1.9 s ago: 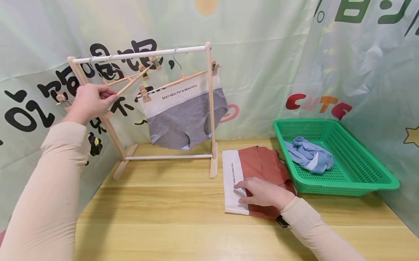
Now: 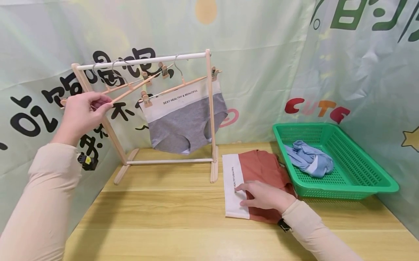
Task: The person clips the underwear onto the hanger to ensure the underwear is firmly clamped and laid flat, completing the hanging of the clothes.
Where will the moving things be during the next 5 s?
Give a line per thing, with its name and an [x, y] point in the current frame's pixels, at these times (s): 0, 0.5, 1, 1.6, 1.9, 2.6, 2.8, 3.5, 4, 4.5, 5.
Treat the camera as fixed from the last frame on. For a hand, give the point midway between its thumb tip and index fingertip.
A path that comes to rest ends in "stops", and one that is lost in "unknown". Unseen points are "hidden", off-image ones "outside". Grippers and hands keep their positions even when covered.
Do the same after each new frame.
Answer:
wooden clip hanger: [131, 91] [128, 94] [149, 101] [190, 143] [202, 160] [217, 177] stops
left hand: [113, 104] [107, 108] [128, 117] [173, 160] [190, 178] [214, 193] [216, 194] [222, 192] [223, 196] [223, 196] [219, 207]
right hand: [241, 200] [242, 200] [243, 201] [244, 202] [245, 203] [245, 203] [245, 203] [246, 203] [242, 209] [237, 223] [235, 222]

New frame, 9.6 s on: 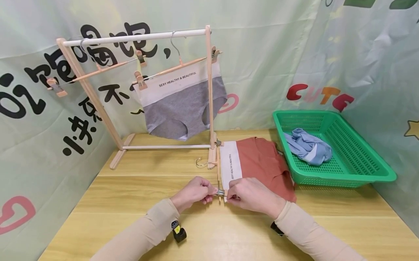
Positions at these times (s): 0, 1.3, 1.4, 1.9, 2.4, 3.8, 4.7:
wooden clip hanger: [218, 166] [218, 170] [218, 170] [219, 171] [218, 171] [221, 174] [215, 176]
rust-red underwear with white waistband: [256, 169] [253, 179] [253, 179] [251, 178] [250, 178] [253, 181] [252, 183]
left hand: [220, 195] [217, 178] [217, 167] [218, 147] [221, 144] [222, 142] [210, 147]
right hand: [233, 204] [241, 172] [241, 166] [232, 145] [230, 144] [234, 147] [221, 143]

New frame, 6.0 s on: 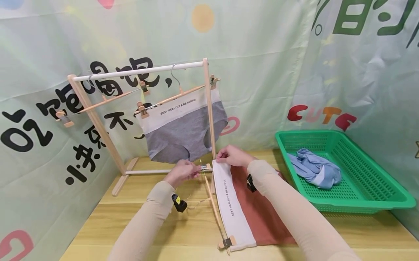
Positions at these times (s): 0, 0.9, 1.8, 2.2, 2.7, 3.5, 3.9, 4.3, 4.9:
wooden clip hanger: [212, 199] [214, 196] [216, 197] [215, 198] [212, 203] [213, 206] [213, 206] [207, 203] [184, 182]
rust-red underwear with white waistband: [251, 204] [250, 203] [251, 202] [250, 204] [249, 206] [249, 206] [249, 205] [243, 205] [219, 195]
left hand: [204, 171] [206, 167] [210, 166] [209, 170] [205, 180] [220, 220] [223, 225] [214, 219] [184, 205]
right hand: [220, 163] [219, 161] [219, 159] [229, 162] [243, 180] [245, 182] [246, 183] [242, 183] [225, 152]

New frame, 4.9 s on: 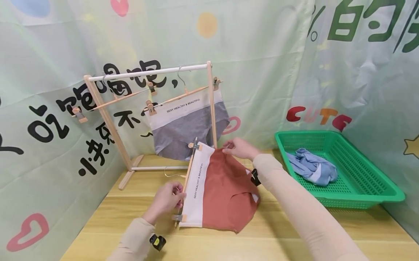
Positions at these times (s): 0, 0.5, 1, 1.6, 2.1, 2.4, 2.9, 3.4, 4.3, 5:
wooden clip hanger: [187, 176] [179, 158] [166, 152] [142, 149] [109, 140] [87, 135] [95, 121] [127, 100] [154, 95] [157, 96]
rust-red underwear with white waistband: [220, 188] [199, 181] [174, 182] [145, 183] [116, 173] [96, 169] [100, 159] [121, 142] [140, 140] [139, 138]
left hand: [187, 197] [170, 176] [155, 162] [129, 156] [90, 148] [69, 143] [79, 127] [115, 104] [144, 97] [144, 101]
right hand: [226, 150] [217, 125] [215, 119] stops

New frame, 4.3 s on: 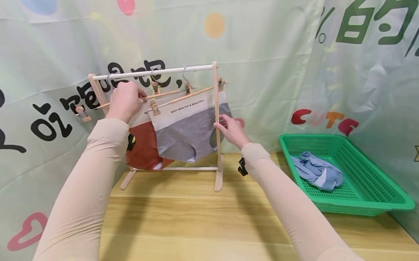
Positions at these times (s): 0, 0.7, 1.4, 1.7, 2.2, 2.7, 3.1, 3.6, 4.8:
wooden clip hanger: [158, 95] [161, 96] [167, 96] stops
rust-red underwear with white waistband: [144, 141] [143, 139] [144, 140] [143, 142] [138, 146] [125, 144] stops
left hand: [148, 97] [148, 101] [153, 100] [152, 99] [150, 100] [169, 131] [187, 156] [204, 173] [228, 202]

